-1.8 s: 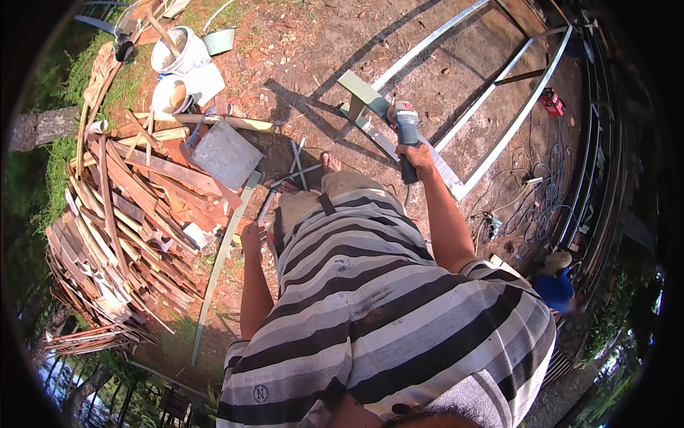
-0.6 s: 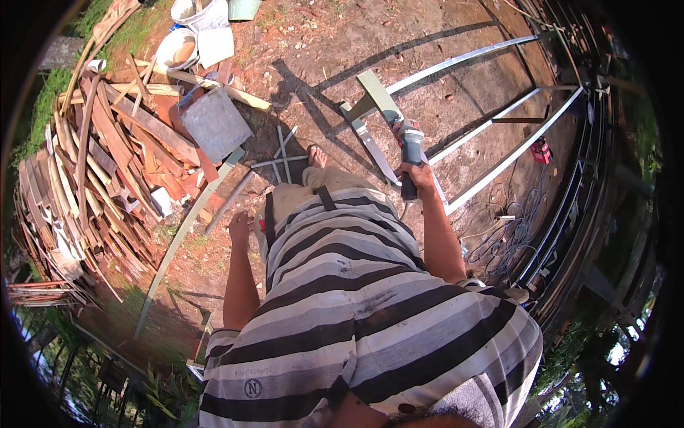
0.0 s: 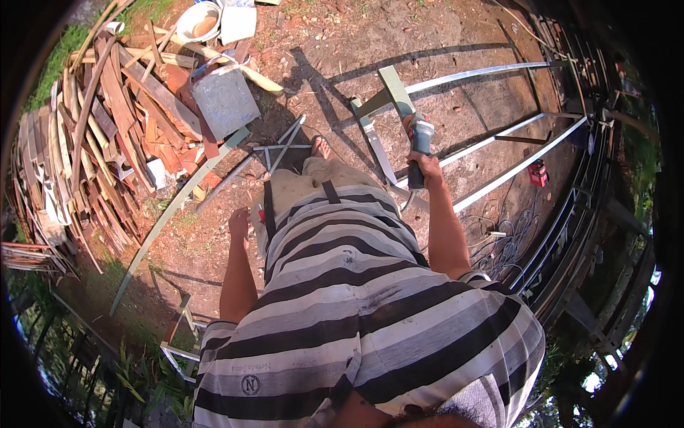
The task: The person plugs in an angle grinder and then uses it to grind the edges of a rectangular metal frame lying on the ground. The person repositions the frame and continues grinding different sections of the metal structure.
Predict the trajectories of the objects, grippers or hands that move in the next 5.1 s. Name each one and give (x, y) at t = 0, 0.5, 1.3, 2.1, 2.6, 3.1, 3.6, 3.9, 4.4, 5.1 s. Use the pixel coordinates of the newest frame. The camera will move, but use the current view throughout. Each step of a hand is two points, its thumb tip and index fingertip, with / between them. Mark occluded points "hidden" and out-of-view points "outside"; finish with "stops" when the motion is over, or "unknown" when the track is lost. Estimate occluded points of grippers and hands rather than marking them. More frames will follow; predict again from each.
angle grinder: (420, 143) (419, 143) (427, 144) (428, 145) (434, 138) (415, 139) (420, 141) (427, 143) stops
left hand: (245, 209)/(246, 208) (235, 225)/(236, 222) (291, 240)/(292, 237) (294, 235)/(297, 233) (301, 234)/(303, 234) (292, 232)/(293, 231) (295, 238)/(297, 236) (290, 226)/(292, 224) (295, 231)/(297, 229) (298, 229)/(299, 228)
right hand: (411, 157)/(411, 159) (410, 156)/(413, 159) (424, 163)/(428, 158) (426, 165)/(431, 155) (432, 161)/(436, 153) (419, 165)/(428, 149) (418, 163)/(427, 152) (421, 161)/(429, 153) stops

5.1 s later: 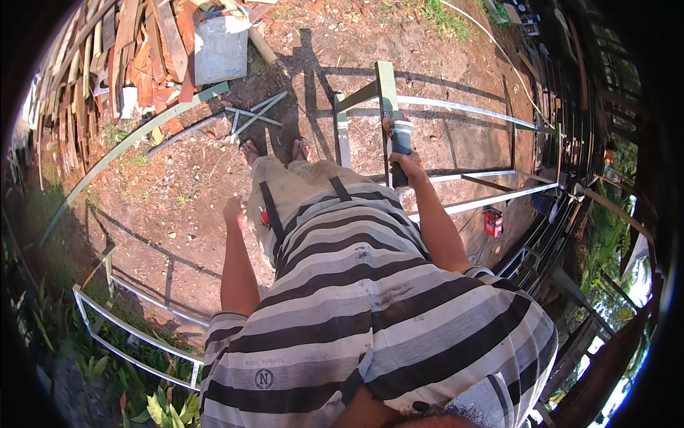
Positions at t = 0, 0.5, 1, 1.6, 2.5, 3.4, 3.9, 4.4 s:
angle grinder: (401, 142) (398, 137) (398, 136) (402, 137) (400, 138) (404, 142) (399, 141) (422, 157)
left hand: (240, 196)/(241, 196) (240, 198)/(241, 198) (241, 195)/(242, 195) (235, 192)/(236, 191) (231, 193)/(234, 192) (226, 186)/(228, 184) (223, 197)/(226, 196) (203, 177)/(205, 175)
right hand: (391, 159)/(394, 158) (393, 161)/(409, 148) (395, 160)/(409, 149) (393, 151)/(391, 155) (394, 153)/(392, 157) (393, 151)/(391, 154) (391, 150)/(388, 153) (413, 156)/(407, 157)

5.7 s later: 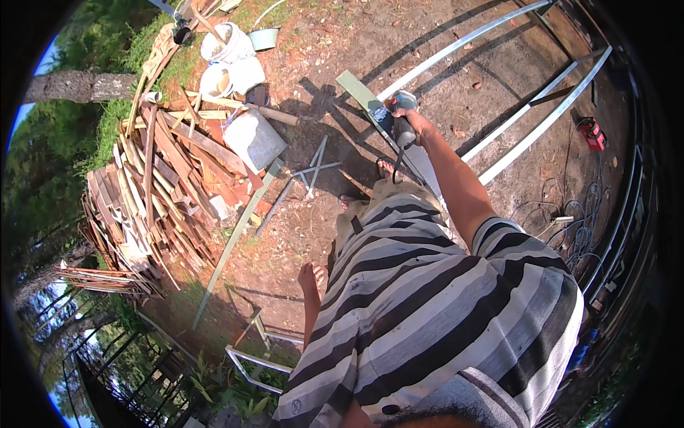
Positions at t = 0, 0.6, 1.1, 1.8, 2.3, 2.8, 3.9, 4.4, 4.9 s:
angle grinder: (403, 118) (403, 118) (400, 117) (403, 117) (404, 117) (402, 123) (382, 188) (406, 166) (403, 158)
left hand: (310, 264)/(313, 261) (306, 259)/(309, 256) (304, 253)/(308, 251) (305, 254)/(308, 252) (308, 256)/(311, 253) (310, 259)/(313, 257) (332, 235)/(334, 232) (381, 206)/(384, 201) (397, 205)/(399, 202)
right hand: (393, 114)/(392, 121) (394, 114)/(392, 122) (391, 114)/(391, 122) (393, 112)/(392, 120) (392, 118)/(392, 126) (393, 130)/(396, 134) (374, 203)/(386, 196) (397, 174)/(406, 174) (393, 164)/(404, 163)

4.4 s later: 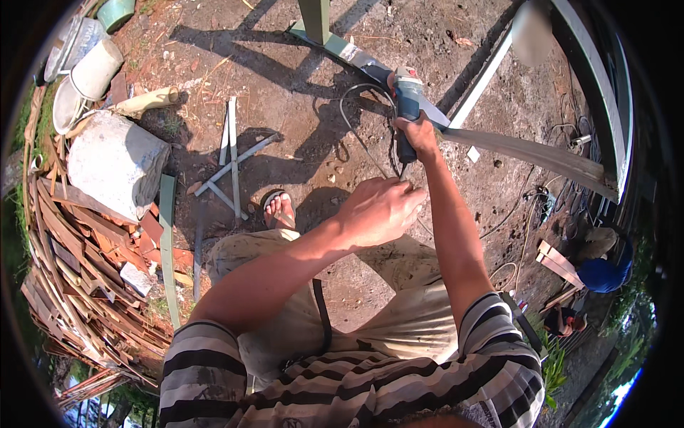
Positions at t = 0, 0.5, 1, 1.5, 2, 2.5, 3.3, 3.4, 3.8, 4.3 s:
angle grinder: (407, 105) (394, 91) (385, 93) (392, 94) (381, 89) (386, 90) stops
left hand: (415, 206)/(419, 191) (446, 191)/(448, 183) (442, 196)/(442, 186) (439, 189)/(440, 179) (445, 196)/(445, 188) (445, 198)/(447, 191) (450, 203)/(451, 195) stops
right hand: (397, 122)/(407, 120) (380, 107)/(395, 103) (372, 113)/(390, 106) (375, 110)/(389, 106) (367, 106)/(383, 101) (371, 103)/(384, 101) (371, 103)/(386, 100) stops

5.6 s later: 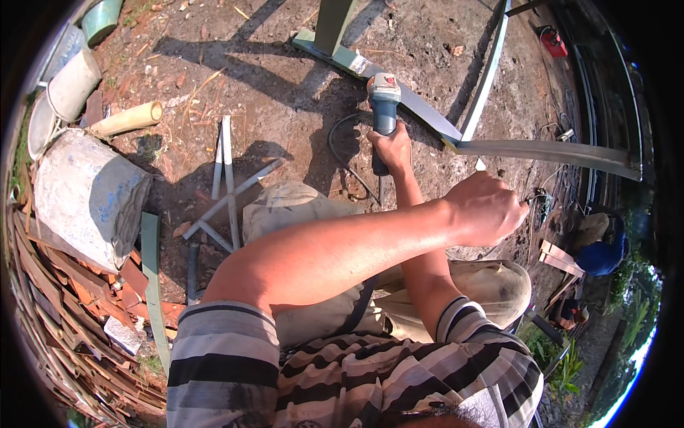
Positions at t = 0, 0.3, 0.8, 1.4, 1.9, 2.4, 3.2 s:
angle grinder: (384, 113) (400, 124) (426, 88) (436, 73) (436, 82) (414, 122) (405, 117)
black power cord: (335, 153) (335, 153) (335, 153) (395, 187) (440, 225) (475, 203) (475, 203)
left hand: (508, 221)/(504, 214) (505, 218)/(502, 211) (504, 194)/(504, 182) (369, 218)/(380, 184) (431, 231)/(431, 240) (475, 237)/(453, 225) (472, 285)/(466, 232)
right hand: (373, 134)/(389, 127) (385, 142)/(400, 137) (433, 118)/(442, 95) (428, 90)/(426, 89) (449, 113)/(456, 85) (441, 141)/(434, 114) (432, 137)/(427, 112)

